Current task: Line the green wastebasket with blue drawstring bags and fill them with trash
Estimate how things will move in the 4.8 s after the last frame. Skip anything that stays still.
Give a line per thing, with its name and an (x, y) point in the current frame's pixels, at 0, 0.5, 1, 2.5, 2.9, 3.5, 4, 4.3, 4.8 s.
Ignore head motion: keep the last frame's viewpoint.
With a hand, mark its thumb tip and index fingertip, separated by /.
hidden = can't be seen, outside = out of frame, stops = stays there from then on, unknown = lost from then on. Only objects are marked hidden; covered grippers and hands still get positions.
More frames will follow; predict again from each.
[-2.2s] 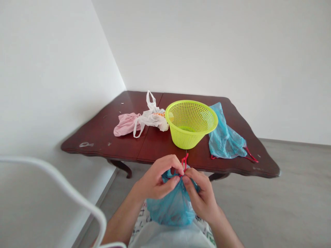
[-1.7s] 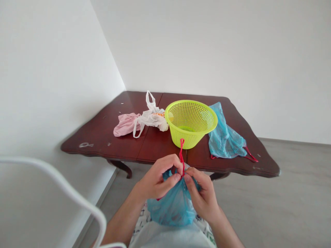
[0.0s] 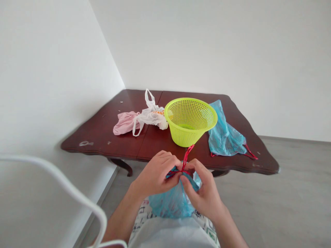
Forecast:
blue drawstring bag: (172, 200) (171, 199) (171, 199) (174, 191) (174, 191) (171, 193) (168, 192) (168, 191) (176, 181)
white and orange stuffed plastic bundle: hidden hidden hidden (185, 193) (186, 195) hidden hidden hidden (174, 189)
left hand: (180, 172)/(178, 172) (181, 174)/(180, 173) (182, 174)/(179, 173) (174, 164)/(171, 166) (179, 164)/(177, 165) (181, 164)/(174, 170) (170, 148)/(171, 156) (163, 145)/(166, 154) (120, 135)/(130, 150)
right hand: (183, 175)/(184, 176) (186, 174)/(183, 178) (184, 172)/(181, 175) (241, 161)/(237, 172) (209, 165)/(204, 158) (190, 172)/(184, 170) (173, 181)/(175, 177) (173, 175)/(173, 175) (221, 164)/(219, 172)

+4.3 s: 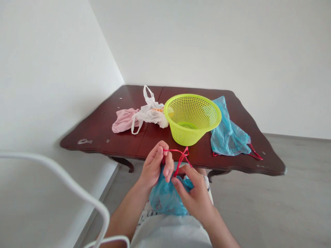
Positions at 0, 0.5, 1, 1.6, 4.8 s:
blue drawstring bag: (167, 196) (175, 187) (164, 199) (164, 186) (180, 158)
white and orange stuffed plastic bundle: hidden (172, 197) (180, 188) (180, 185) hidden
left hand: (162, 146)/(165, 156) (113, 137)/(126, 152) (59, 125)/(110, 147) (137, 163)/(138, 159) (160, 156)/(161, 154)
right hand: (172, 178)/(173, 178) (226, 168)/(223, 177) (180, 201)/(178, 175) (195, 173)/(196, 181) unknown

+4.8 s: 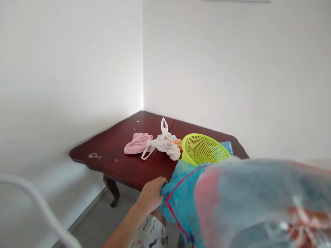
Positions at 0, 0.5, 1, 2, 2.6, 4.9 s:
blue drawstring bag: (186, 200) (209, 186) (208, 185) (183, 202) (208, 223) (223, 225)
white and orange stuffed plastic bundle: hidden (205, 101) (172, 129) (197, 129) stops
left hand: (165, 192)/(167, 190) (164, 192)/(165, 191) (162, 192)/(165, 191) (164, 184)/(159, 183) (195, 210)/(192, 202) unknown

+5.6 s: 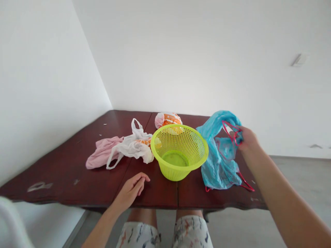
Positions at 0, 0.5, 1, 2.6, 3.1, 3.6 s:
blue drawstring bag: (221, 130) (213, 141) (212, 149) (216, 149) stops
white plastic shopping bag with handles: (135, 145) (135, 145) (135, 145) (146, 125) stops
left hand: (146, 177)/(148, 182) (146, 178)/(148, 184) (146, 178)/(149, 185) (154, 139)/(140, 128) unknown
right hand: (233, 124)/(239, 126) (222, 142)/(222, 137) (204, 158)/(205, 146) (204, 156)/(203, 148) (210, 150)/(208, 145) (223, 152)/(228, 155)

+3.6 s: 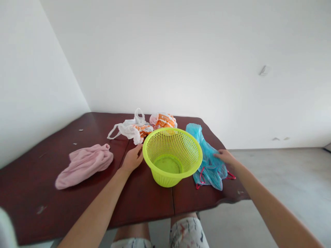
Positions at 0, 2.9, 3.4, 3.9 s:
blue drawstring bag: (203, 176) (172, 132) (188, 129) (178, 125)
right hand: (213, 152)/(217, 154) (201, 101)/(198, 113) (210, 99)/(214, 105) (208, 105)/(213, 114)

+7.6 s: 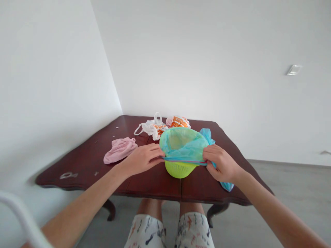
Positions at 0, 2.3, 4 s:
white and orange stuffed plastic bundle: (178, 123) (178, 123) (187, 112)
left hand: (163, 159)/(164, 159) (180, 155)/(170, 156) (154, 140)/(153, 147)
right hand: (208, 163)/(209, 167) (175, 149)/(179, 147) (191, 117)/(195, 115)

